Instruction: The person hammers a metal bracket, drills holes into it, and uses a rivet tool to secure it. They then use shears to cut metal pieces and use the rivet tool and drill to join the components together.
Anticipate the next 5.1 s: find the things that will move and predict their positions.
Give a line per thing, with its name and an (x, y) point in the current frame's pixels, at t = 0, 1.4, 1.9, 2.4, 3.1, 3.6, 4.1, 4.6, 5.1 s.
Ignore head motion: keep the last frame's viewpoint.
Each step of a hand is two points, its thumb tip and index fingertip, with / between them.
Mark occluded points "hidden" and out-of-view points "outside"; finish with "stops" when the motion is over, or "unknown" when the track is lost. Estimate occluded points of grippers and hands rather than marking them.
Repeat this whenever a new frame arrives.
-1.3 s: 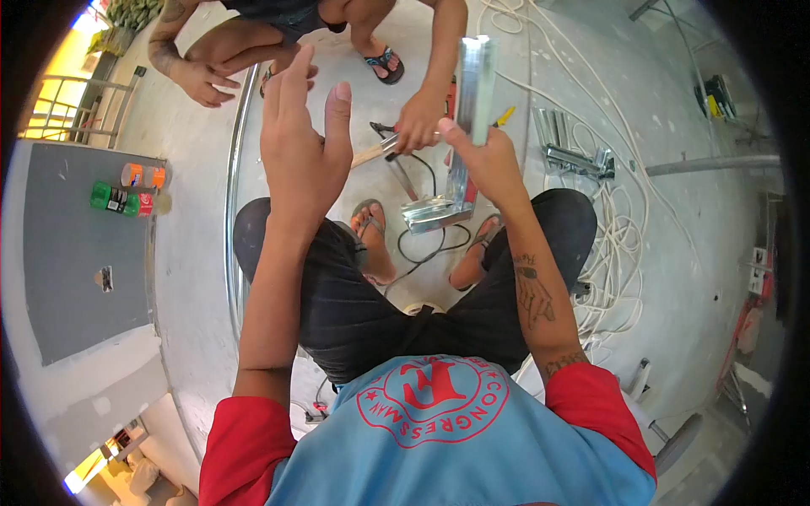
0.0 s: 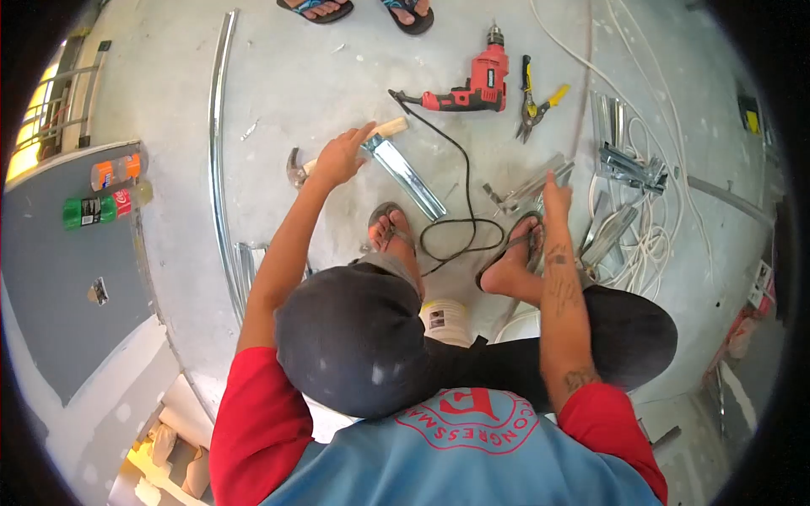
L-shaped metal bracket: (402, 173) (365, 181) (363, 181) (350, 188) stops
wooden-handled claw hammer: (344, 147) (331, 153) (331, 153) (327, 155) (390, 165) (394, 152) (400, 176) (407, 177) (411, 171)
left hand: (364, 155)/(369, 120) (350, 181)/(335, 182) (359, 169)/(343, 173) (374, 166)/(342, 171) stops
right hand: (549, 167)/(559, 177) (378, 195)/(381, 184) (380, 183)/(393, 183) (368, 133)/(361, 126) (412, 182)/(431, 187) (390, 186)/(397, 187) (399, 190)/(416, 199) (402, 188)/(422, 196) (403, 184)/(415, 192)

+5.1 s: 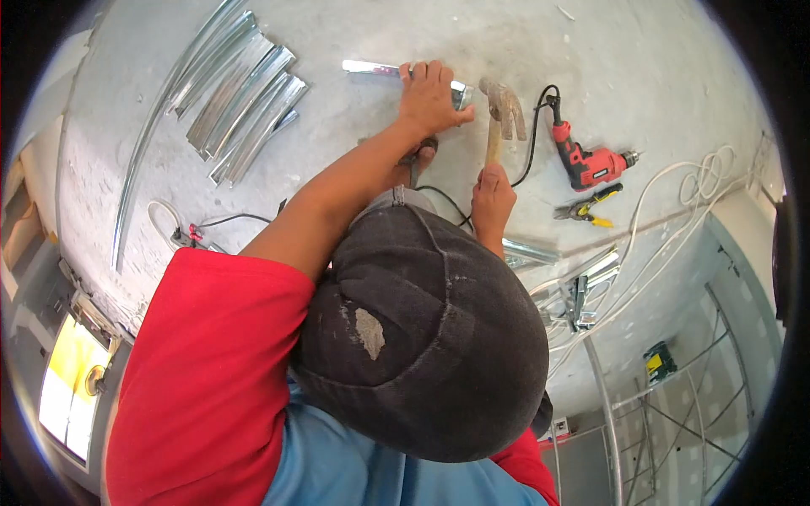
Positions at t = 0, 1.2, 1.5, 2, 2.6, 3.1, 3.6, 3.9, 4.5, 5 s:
L-shaped metal bracket: (410, 75) (462, 76) (484, 97) (491, 154) (483, 101) (501, 81) (464, 82) (484, 70) (556, 90) (546, 91)
wooden-handled claw hammer: (494, 149) (502, 158) (477, 166) (476, 179) stops
red corded power drill: (592, 166) (592, 166) (592, 166) (592, 166) (592, 166) (592, 166) (596, 167) (597, 179) (627, 276) (621, 211)
left hand: (471, 107)/(448, 74) (448, 66)/(451, 65) (479, 89)/(487, 103) (474, 173)/(469, 153) (489, 117)/(471, 98) (500, 88)/(493, 52) (478, 85)/(512, 39) (486, 79)/(501, 43) (551, 100)/(575, 70) (535, 97)/(564, 70)
right hand: (490, 160)/(480, 169) (498, 175)/(494, 187) (506, 168)/(519, 173) (553, 142)/(533, 135) (554, 144)/(538, 143) (556, 269)/(551, 271) (597, 175)/(581, 158) (606, 193)/(597, 173) (619, 291)/(620, 268) (607, 222)/(622, 219)

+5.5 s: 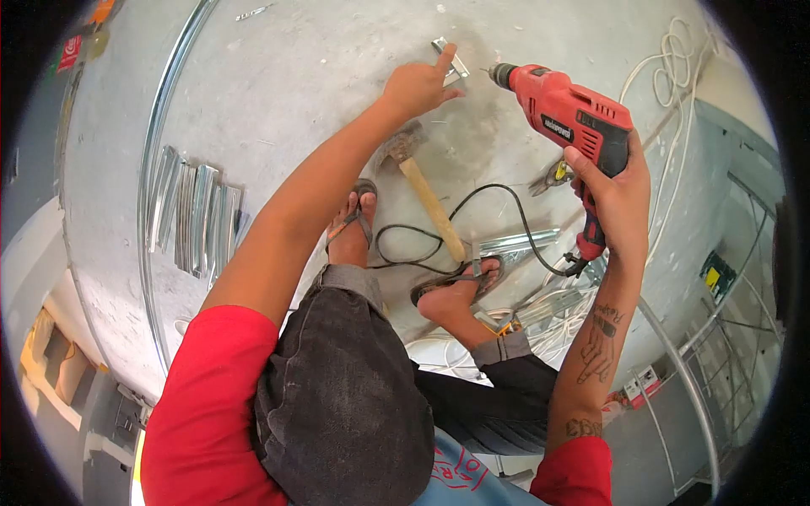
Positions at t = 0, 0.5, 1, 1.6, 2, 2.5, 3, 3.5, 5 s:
red corded power drill: (580, 124) (555, 102) (553, 96) (550, 96) (540, 88) (544, 77) (561, 88) (552, 78) (537, 69)
left hand: (461, 94)/(452, 43) (456, 85)/(453, 44) (455, 85)/(453, 45) (455, 86)/(453, 46) (457, 87)/(453, 46) (456, 36)/(430, 43) (464, 49)/(445, 73) (459, 54)/(445, 77) (459, 54)/(447, 74)
right hand: (571, 147)/(592, 128) (551, 131)/(573, 101) (550, 122)/(571, 99) (549, 126)/(569, 103) (536, 104)/(563, 91) (532, 71)/(553, 73) (554, 79)/(571, 89) (540, 76)/(556, 73) (545, 102)/(551, 63)

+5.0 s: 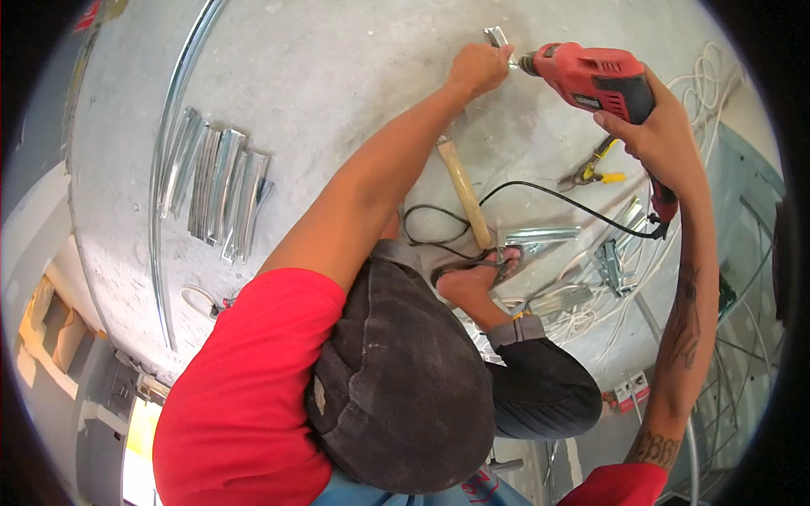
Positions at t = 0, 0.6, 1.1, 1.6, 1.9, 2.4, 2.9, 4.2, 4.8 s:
L-shaped metal bracket: (504, 51) (504, 50) (501, 48) (501, 47) (499, 45) (498, 42) (479, 63) (432, 75) (432, 75)
red corded power drill: (602, 83) (598, 83) (593, 84) (589, 81) (576, 85) (580, 83) (648, 157) (573, 122) (573, 122)
left hand: (509, 46)/(493, 63) (507, 43)/(492, 64) (508, 43)/(491, 62) (508, 43)/(491, 63) (510, 45)/(492, 66) (508, 44)/(490, 64) (497, 52)/(474, 62) (474, 208)/(487, 194) (539, 245)/(548, 209)
right hand: (605, 114)/(613, 78) (605, 115)/(612, 71) (604, 115)/(604, 62) (605, 112)/(598, 55) (596, 117)/(581, 58) (601, 114)/(590, 57) (660, 170)/(642, 149) (573, 315)/(573, 314) (474, 341)/(465, 341)

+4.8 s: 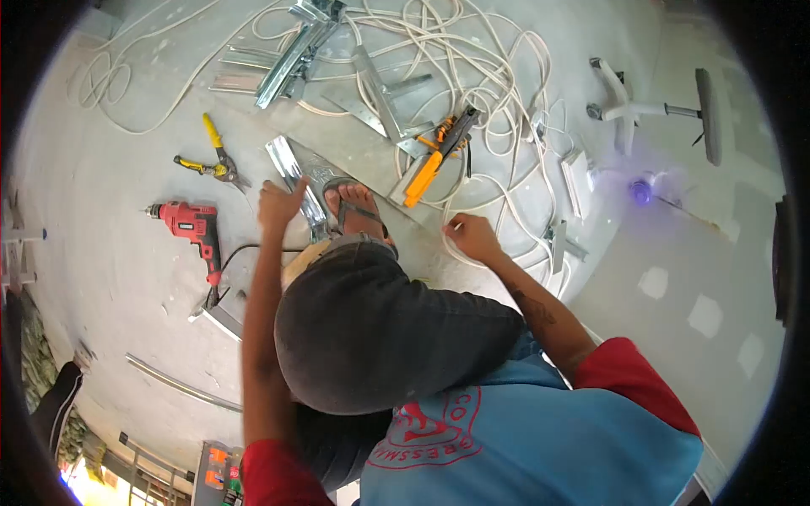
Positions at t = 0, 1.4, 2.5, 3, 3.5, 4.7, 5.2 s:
L-shaped metal bracket: (223, 321) (223, 321) (223, 321) (223, 321) (223, 321) (223, 321) (206, 318)
L-shaped metal bracket: (295, 181) (222, 206) stops
yellow-handled rivet tool: (440, 154) (494, 145) (339, 314) (353, 395) (357, 479) outside (233, 360)
small silver rivet: (456, 228) (138, 215) hidden hidden (285, 497) hidden hidden
left hand: (306, 180)/(271, 185) (137, 214)/(136, 196) (339, 266)/(353, 261) (265, 376)/(262, 369) (270, 503)/(250, 491) (208, 505)/(207, 480) (224, 324)/(191, 332)
right hand: (443, 225)/(452, 227) (537, 171)/(506, 129) (354, 291)/(357, 321) (361, 316)/(322, 323) (347, 417)/(327, 408) outside/(146, 482) (223, 332)/(232, 319)

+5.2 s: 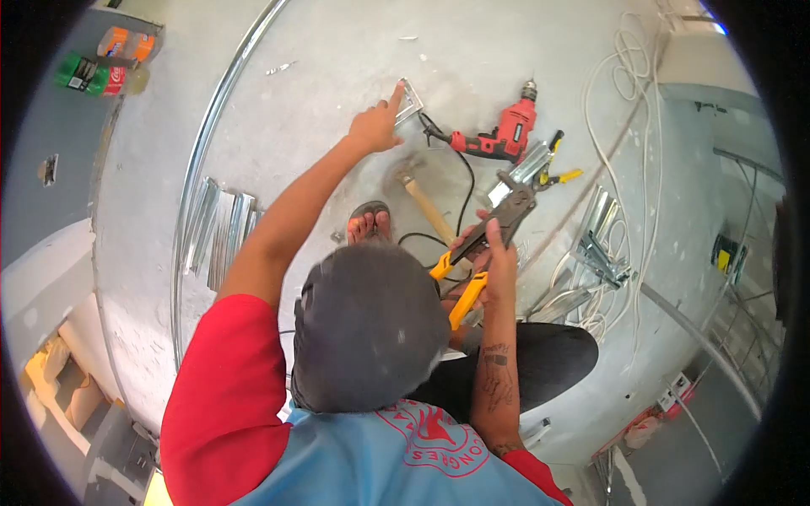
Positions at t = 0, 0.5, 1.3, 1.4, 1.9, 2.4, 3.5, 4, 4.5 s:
L-shaped metal bracket: (408, 109) (382, 139) (385, 135) (385, 134) (384, 133) (386, 134) (375, 164) stops
yellow-handled rivet tool: (487, 240) (425, 198) (414, 171) (414, 170) (415, 175) stops
left hand: (399, 135)/(398, 83) (383, 152)/(371, 107) (392, 139)/(379, 116) (393, 138)/(380, 114) (392, 139)/(380, 114) (393, 139)/(380, 109) (409, 198)/(427, 205) (408, 204)/(421, 212) (409, 208)/(423, 214)
right hand: (494, 217)/(478, 210) (435, 171)/(420, 190) (415, 142)/(408, 166) (414, 139)/(408, 164) (391, 143)/(412, 161) (401, 132)/(402, 160) (389, 145)/(404, 173) (391, 190)/(404, 199) (391, 188)/(420, 185)

